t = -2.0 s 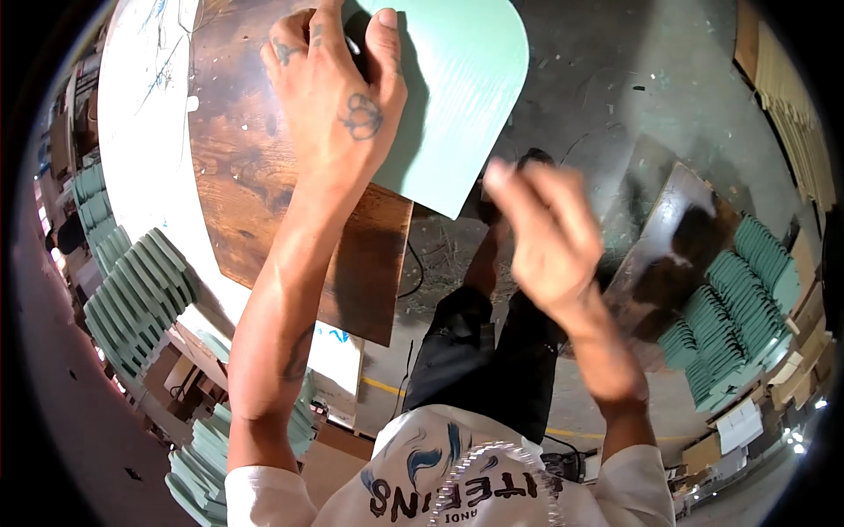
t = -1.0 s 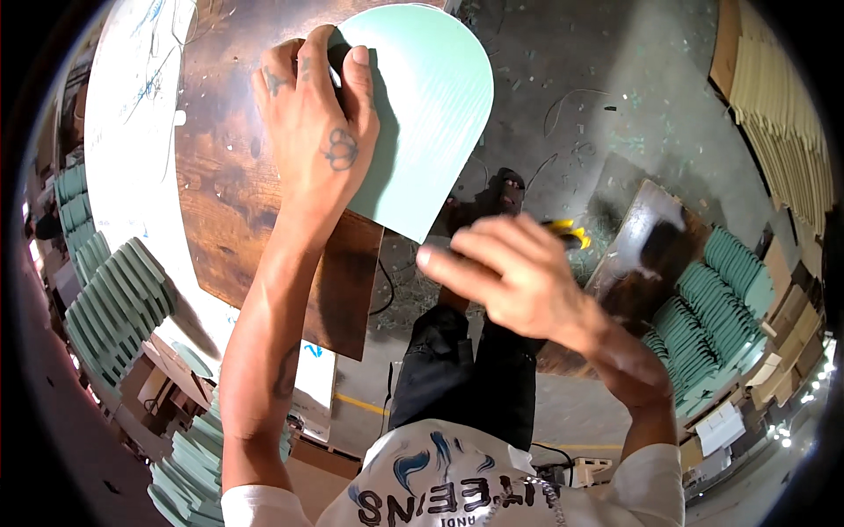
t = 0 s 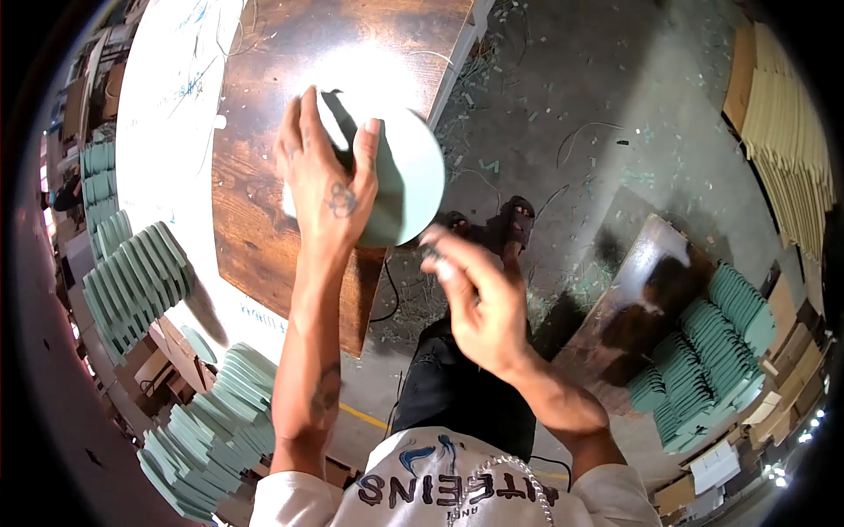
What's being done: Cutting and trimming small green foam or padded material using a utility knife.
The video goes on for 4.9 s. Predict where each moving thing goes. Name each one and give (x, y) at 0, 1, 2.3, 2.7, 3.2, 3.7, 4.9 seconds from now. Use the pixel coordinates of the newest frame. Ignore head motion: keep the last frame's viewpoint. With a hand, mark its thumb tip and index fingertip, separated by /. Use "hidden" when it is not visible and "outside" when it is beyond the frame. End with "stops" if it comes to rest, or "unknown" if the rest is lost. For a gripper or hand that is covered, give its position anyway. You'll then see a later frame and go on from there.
green arch-shaped panel: (376, 174) (394, 195) (381, 198) (388, 199) (377, 225) (373, 224) (392, 203)
yellow and black utility knife: hidden hidden hidden hidden (528, 242) hidden (526, 194)
left hand: (376, 126)/(306, 95) (411, 145)/(408, 110) (340, 271)/(391, 160) (359, 273)/(384, 157) (401, 285)/(336, 182) (396, 260)/(296, 199) (359, 244)/(378, 142)
right hand: (446, 265)/(438, 237) (467, 118)/(442, 92) (444, 124)/(422, 102) (446, 169)/(417, 148) (464, 252)/(436, 235) (462, 315)/(452, 305) (470, 204)/(433, 193)

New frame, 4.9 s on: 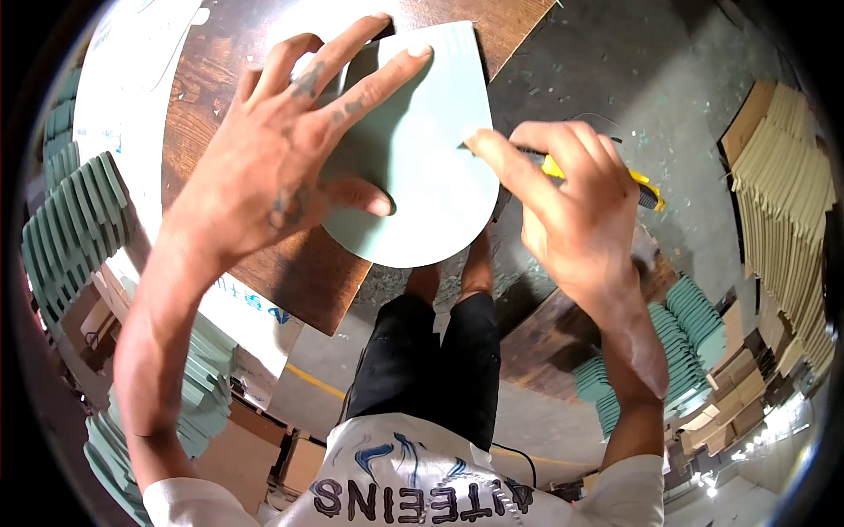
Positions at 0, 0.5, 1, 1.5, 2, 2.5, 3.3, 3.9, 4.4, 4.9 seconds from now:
green arch-shaped panel: (411, 148) (382, 179) (371, 165) (433, 501) hidden hidden hidden hidden hidden hidden
yellow and black utility knife: (593, 178) (559, 275) (478, 320) (573, 456) hidden hidden hidden hidden hidden hidden
left hand: (349, 196)/(417, 63) (401, 233)/(272, 136) (415, 200)/(354, 60) outside/(509, 493) unknown
right hand: (514, 170)/(477, 147) (500, 269)/(463, 236) (487, 246)/(478, 211) (482, 477)/(540, 446) unknown

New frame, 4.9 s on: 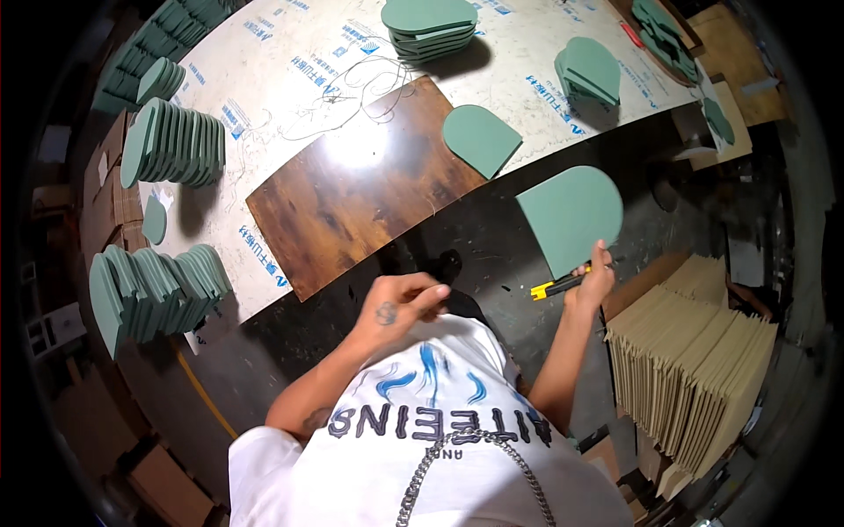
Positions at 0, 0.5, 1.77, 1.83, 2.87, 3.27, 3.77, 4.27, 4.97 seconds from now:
green arch-shaped panel: (572, 217) (462, 147) (369, 216) (379, 227) (619, 156) (661, 148) (645, 148) (650, 156) (604, 93)
yellow and black utility knife: (567, 282) (503, 187) (478, 251) (473, 256) (698, 120) (716, 122) (714, 132) (716, 140) (672, 161)
left hand: (442, 283)/(441, 303) (370, 307)/(377, 314) (276, 227)/(304, 209) (306, 225)/(339, 218) (621, 201)/(615, 191) (619, 140)/(622, 155) (574, 176)/(566, 170) (595, 162)/(593, 165) (616, 137)/(622, 102)
right hand: (601, 240)/(591, 249) (494, 138)/(496, 146) (462, 171)/(430, 189) (451, 180)/(441, 167) (676, 108)/(656, 87) (700, 114)/(677, 91) (702, 115)/(672, 111) (697, 121)/(674, 108) (667, 125)/(641, 104)

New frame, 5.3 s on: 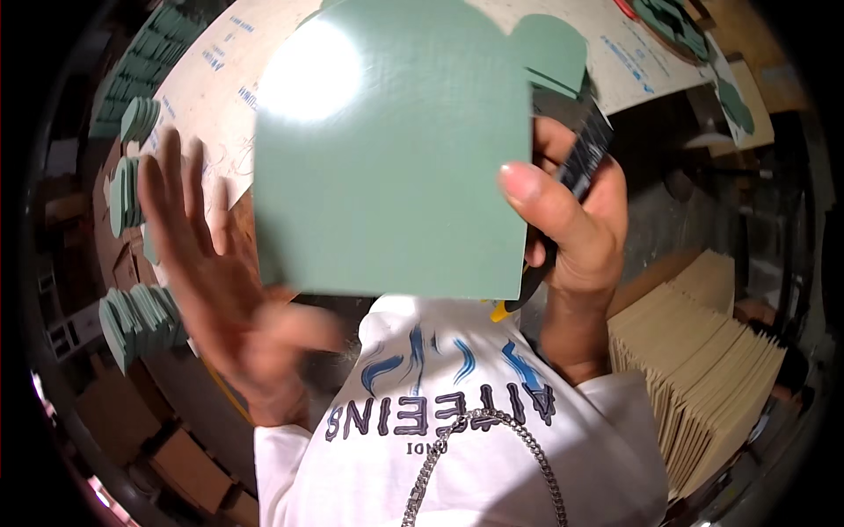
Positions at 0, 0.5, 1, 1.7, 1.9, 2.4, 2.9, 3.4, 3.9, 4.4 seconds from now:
green arch-shaped panel: (393, 152) (289, 232) (287, 249) (291, 253) (294, 243) (296, 227) (319, 241) (303, 250) (273, 247) (337, 214)
yellow and black utility knife: (561, 204) (567, 288) (570, 298) (550, 290) (550, 290) (555, 337) (524, 354) (508, 340) (503, 316) (497, 297)
left hand: (277, 300)/(211, 167) (245, 311)/(194, 287) (246, 330)/(192, 309) (246, 327)/(199, 298) (242, 320)/(202, 295) (239, 304)/(213, 263) (245, 308)/(234, 261) (258, 326)/(231, 282) (217, 329)/(226, 270) (245, 252)/(293, 207)
right hand: (496, 174)/(464, 157) (495, 289)/(463, 241) (487, 311)/(463, 270) (486, 321)/(462, 288) (492, 311)/(467, 300) (455, 355)/(444, 292) (413, 340)/(444, 304) (411, 328)/(431, 292) (423, 310)/(441, 278) (503, 262)/(462, 224)

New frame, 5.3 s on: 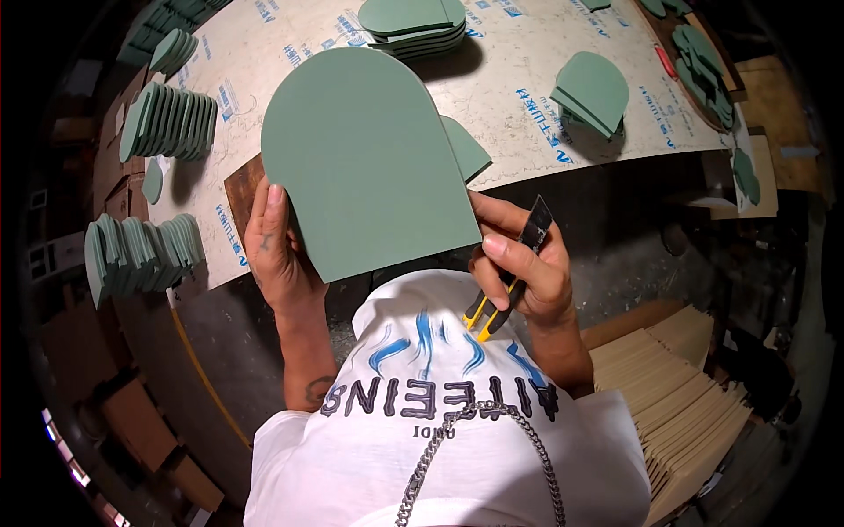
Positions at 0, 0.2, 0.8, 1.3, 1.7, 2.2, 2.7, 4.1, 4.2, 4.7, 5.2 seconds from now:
green arch-shaped panel: (367, 165) (347, 158) (336, 153) (329, 137) (332, 147) (321, 185) (320, 154) (153, 243) (100, 271) (100, 252) (93, 262)
yellow and black utility knife: (509, 274) (491, 280) (487, 281) (486, 290) (491, 284) (451, 321) (507, 272) (318, 273) (305, 250) (315, 270) (305, 263)
left hand: (273, 186)/(293, 153) (257, 195)/(279, 154) (246, 195)/(265, 163) (221, 201)/(244, 156) (225, 205)/(246, 162) (286, 193)/(324, 169) (305, 159)/(364, 134) (122, 265)/(140, 261) (81, 286)/(94, 283) (89, 260)/(86, 260) (118, 259)/(96, 258)
right hand: (492, 243)/(453, 195) (474, 236)/(429, 210) (478, 224)/(432, 227) (484, 228)/(433, 214) (483, 227)/(426, 199) (419, 302)/(387, 263) (515, 217)/(490, 217) (295, 272)/(306, 274) (280, 250)/(297, 258) (295, 211)/(301, 227) (287, 213)/(293, 227)

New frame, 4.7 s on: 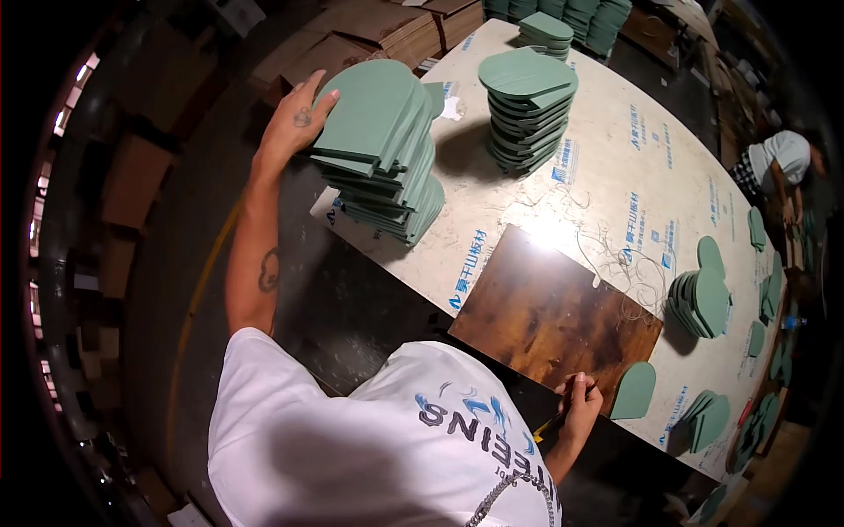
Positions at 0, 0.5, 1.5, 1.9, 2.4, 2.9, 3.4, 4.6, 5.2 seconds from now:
green arch-shaped panel: (367, 112) (355, 113) (327, 119) (334, 124) (340, 119) (348, 125) (383, 115) stops
yellow and black utility knife: (554, 419) (542, 399) (552, 388) (553, 374) (560, 357) (532, 405) (519, 449) (499, 426) (533, 402)
green arch-shaped panel: (634, 391) (634, 391) (634, 391) (634, 391) (634, 391) (634, 391) (634, 391) (582, 359) (584, 362)
left hand: (333, 89)/(319, 77) (402, 175)/(370, 118) (263, 137)/(274, 122) (317, 165)/(291, 126) (302, 164)/(293, 121) (294, 166)/(290, 140) (583, 357)/(587, 350) (589, 351)/(605, 332) (596, 357)/(613, 346)
right hand: (583, 372)/(569, 379) (568, 356)/(555, 363) (575, 338)/(565, 344) (562, 328)/(554, 337) (551, 333)/(544, 344) (552, 373)/(540, 369) (524, 444)/(515, 432) (495, 423)/(501, 422) (523, 404)/(542, 408)

